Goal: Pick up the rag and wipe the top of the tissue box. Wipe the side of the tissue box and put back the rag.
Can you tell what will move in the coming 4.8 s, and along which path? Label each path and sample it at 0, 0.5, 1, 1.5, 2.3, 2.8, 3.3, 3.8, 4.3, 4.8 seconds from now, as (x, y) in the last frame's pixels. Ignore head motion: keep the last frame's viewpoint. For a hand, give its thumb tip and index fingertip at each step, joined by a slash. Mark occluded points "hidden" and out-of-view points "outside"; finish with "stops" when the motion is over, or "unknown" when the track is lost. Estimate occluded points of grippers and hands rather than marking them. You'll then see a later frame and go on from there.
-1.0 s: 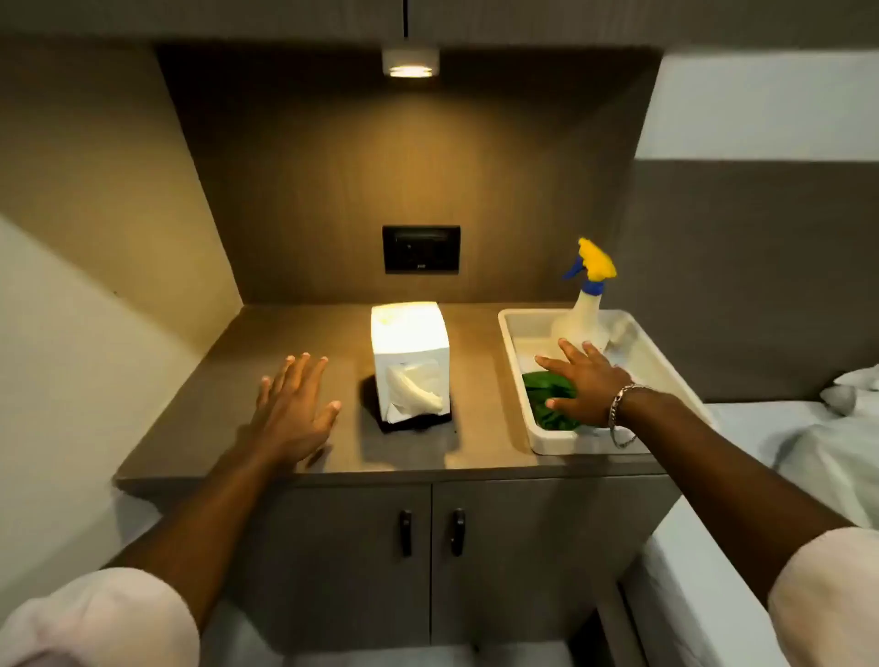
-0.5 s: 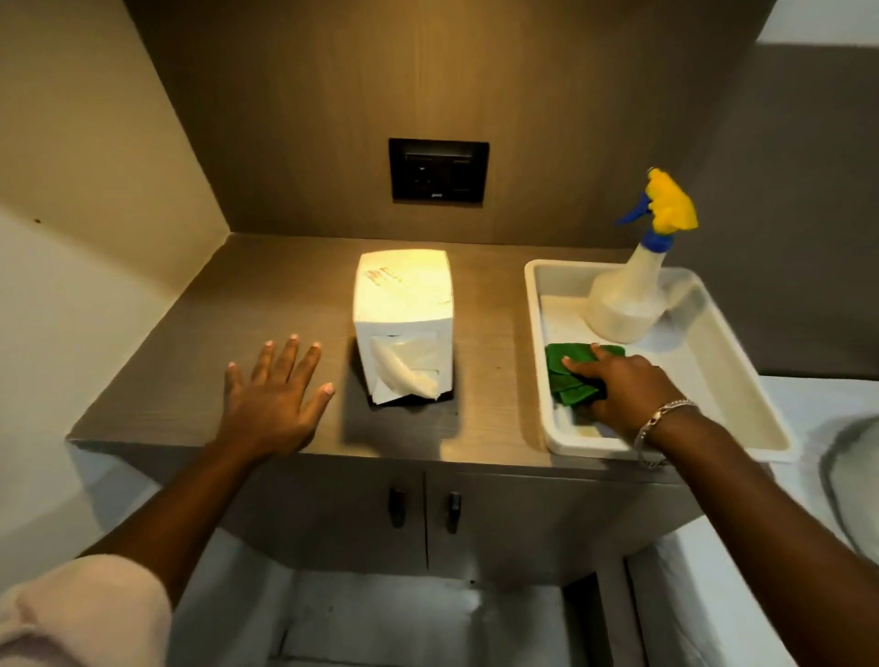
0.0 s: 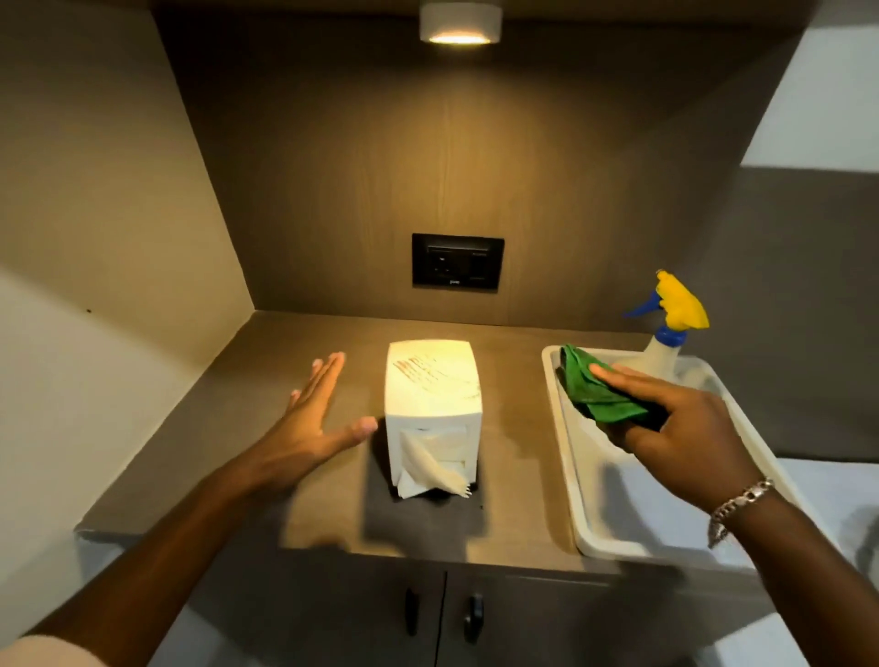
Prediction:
green rag: (602, 389) (434, 355) (443, 356) (437, 348) (553, 422) (487, 425) (457, 444) (428, 452) (467, 444) (355, 557)
white tissue box: (433, 415) (433, 415) (433, 415) (433, 415) (431, 415) (410, 424) stops
left hand: (375, 424)/(343, 350) (410, 428)/(404, 317) (413, 427)/(411, 323) (413, 426)/(413, 325) (425, 428)/(472, 339) (446, 381)/(475, 339) (443, 374)/(464, 333) (438, 371)/(463, 333) (437, 372)/(462, 334) (443, 381)/(462, 340)
right hand: (608, 427)/(594, 367) (453, 387)/(421, 329) (442, 375)/(427, 339) (444, 365)/(417, 337) (551, 444)/(544, 391) (481, 422)/(499, 385) (446, 458)/(459, 417) (396, 474)/(406, 444) (453, 436)/(464, 414) (339, 561)/(346, 529)

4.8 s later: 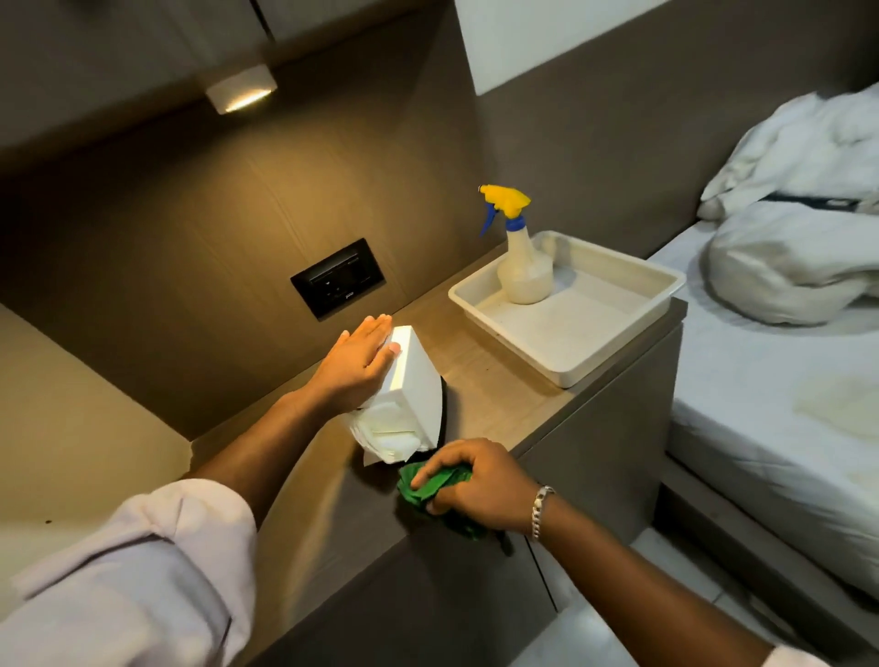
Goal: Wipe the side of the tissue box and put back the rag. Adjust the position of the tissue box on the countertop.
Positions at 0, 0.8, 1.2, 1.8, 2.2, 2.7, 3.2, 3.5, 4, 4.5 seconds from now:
green rag: (437, 491) (540, 398) (512, 365) (399, 425) (382, 425) (404, 430) (407, 460) (544, 314) (542, 324) (571, 289)
white tissue box: (400, 395) (394, 401) (390, 412) (404, 403) (393, 411) (395, 410) (400, 402) stops
left hand: (402, 344)/(391, 315) (422, 332)/(369, 373) (399, 333)/(341, 392) (410, 353)/(421, 315) (407, 352)/(418, 315) (410, 351)/(421, 315) (404, 352)/(399, 311) (395, 348)/(348, 327) (401, 347)/(345, 340) (465, 395)/(400, 411)
right hand: (428, 505)/(416, 483) (491, 429)/(480, 402) (455, 397)/(451, 365) (407, 464)/(395, 419) (400, 416)/(413, 383) (420, 424)/(430, 398) (412, 471)/(389, 444) (537, 320)/(518, 311) (549, 375)/(517, 334) (371, 308)/(392, 347)

